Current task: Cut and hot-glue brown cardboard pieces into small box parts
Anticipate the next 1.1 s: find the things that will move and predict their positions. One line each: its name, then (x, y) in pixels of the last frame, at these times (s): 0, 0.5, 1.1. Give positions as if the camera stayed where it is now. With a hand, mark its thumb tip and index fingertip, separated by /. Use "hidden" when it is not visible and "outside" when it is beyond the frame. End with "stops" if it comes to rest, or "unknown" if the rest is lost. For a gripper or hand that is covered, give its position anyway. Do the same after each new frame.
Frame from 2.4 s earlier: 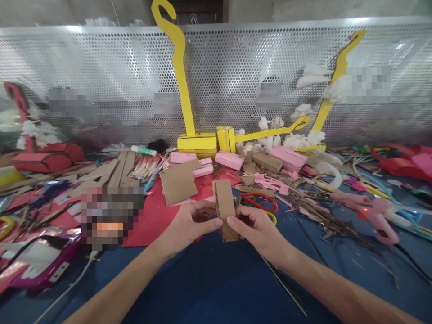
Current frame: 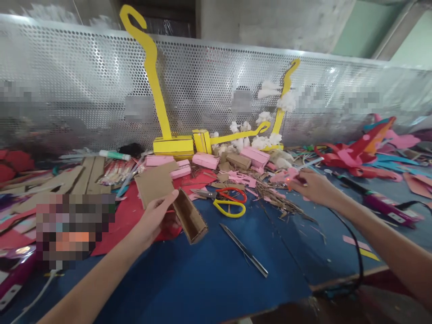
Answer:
small open brown cardboard box: (189, 217) (190, 222) (189, 230)
pink hot glue gun: (289, 177) (246, 185) (203, 194)
left hand: (180, 193)/(181, 202) (189, 192)/(181, 208) (189, 195)/(183, 218)
right hand: (290, 179)/(303, 187) (240, 196)/(261, 206) (205, 205)/(219, 208)

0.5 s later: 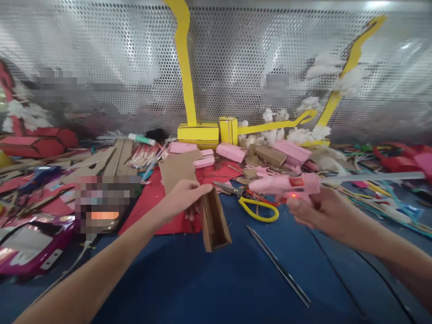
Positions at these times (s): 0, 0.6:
pink hot glue gun: (290, 186) (233, 190)
left hand: (216, 186)/(205, 201) (216, 189)/(207, 212)
right hand: (285, 201)/(310, 216) (235, 203)/(251, 209)

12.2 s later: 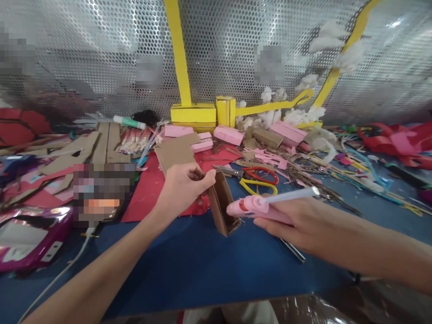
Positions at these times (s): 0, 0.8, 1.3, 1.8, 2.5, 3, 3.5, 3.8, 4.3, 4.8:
pink hot glue gun: hidden (250, 205) (250, 205) (249, 203) (248, 191) (249, 194) (250, 174) (251, 165) (269, 153) (270, 171)
left hand: (216, 173)/(203, 186) (215, 173)/(205, 186) (214, 173)/(205, 186) (214, 172)/(204, 187) (214, 172)/(204, 187) (213, 171)/(204, 187) (214, 171)/(204, 186) (212, 167)/(202, 183) (208, 168)/(210, 181) (205, 169)/(212, 179)

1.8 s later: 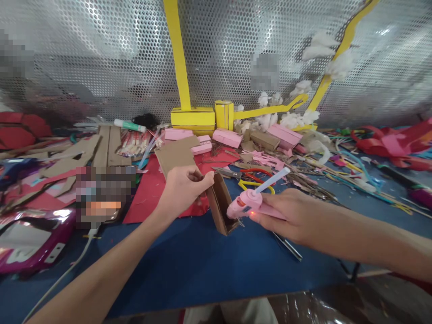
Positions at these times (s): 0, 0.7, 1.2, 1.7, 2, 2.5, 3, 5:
pink hot glue gun: (247, 202) (246, 192) (247, 194) (248, 175) (249, 166) (266, 155) (267, 172) hidden
left hand: (214, 174)/(204, 188) (214, 174)/(204, 188) (213, 173)/(204, 188) (213, 173)/(204, 187) (212, 169)/(202, 184) (208, 170)/(210, 182) (205, 170)/(212, 180) (206, 170)/(215, 176)
right hand: (255, 218)/(249, 221) (251, 206)/(250, 209) (254, 208)/(251, 210) (251, 189)/(270, 198) (250, 178)/(273, 189) (272, 161)/(278, 178) (268, 181)/(279, 197) unknown

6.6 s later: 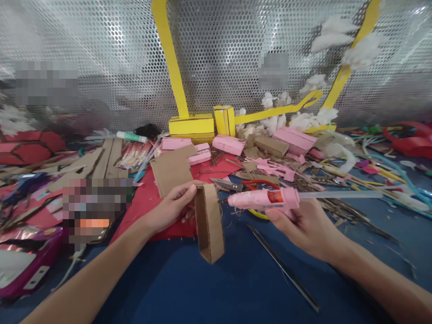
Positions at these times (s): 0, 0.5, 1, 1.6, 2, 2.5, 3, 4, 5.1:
pink hot glue gun: (267, 199) (268, 205) (267, 203) (267, 199) (267, 202) (267, 199) (266, 205) (265, 209) (264, 211)
left hand: (197, 186)/(210, 191) (197, 186)/(210, 190) (197, 186)/(211, 191) (196, 186)/(211, 190) (196, 186)/(210, 190) (196, 186)/(211, 191) (196, 186)/(208, 191) (195, 185)/(206, 193) (195, 185)/(202, 196)
right hand: (267, 211)/(289, 232) (267, 215)/(271, 231) (267, 213)/(291, 232) (266, 210)/(271, 223) (265, 212)/(265, 223) (265, 210)/(256, 211) (265, 215)/(261, 221) (264, 220)/(257, 227) (260, 230)/(242, 222)

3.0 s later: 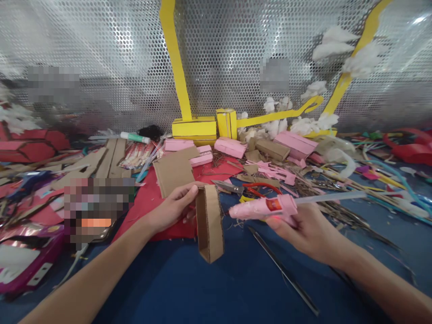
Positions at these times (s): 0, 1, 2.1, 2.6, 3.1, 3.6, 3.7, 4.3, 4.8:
pink hot glue gun: (267, 208) (266, 212) (265, 214) (263, 218) (262, 223) (261, 231) (260, 231) (264, 219) (263, 228)
right hand: (266, 218)/(262, 223) (265, 223)/(258, 229) (261, 232)/(244, 224) (264, 233)/(244, 223) (263, 237)/(251, 231) (265, 243)/(260, 246) (265, 244)/(255, 246) (265, 233)/(249, 233) (265, 241)/(261, 242)

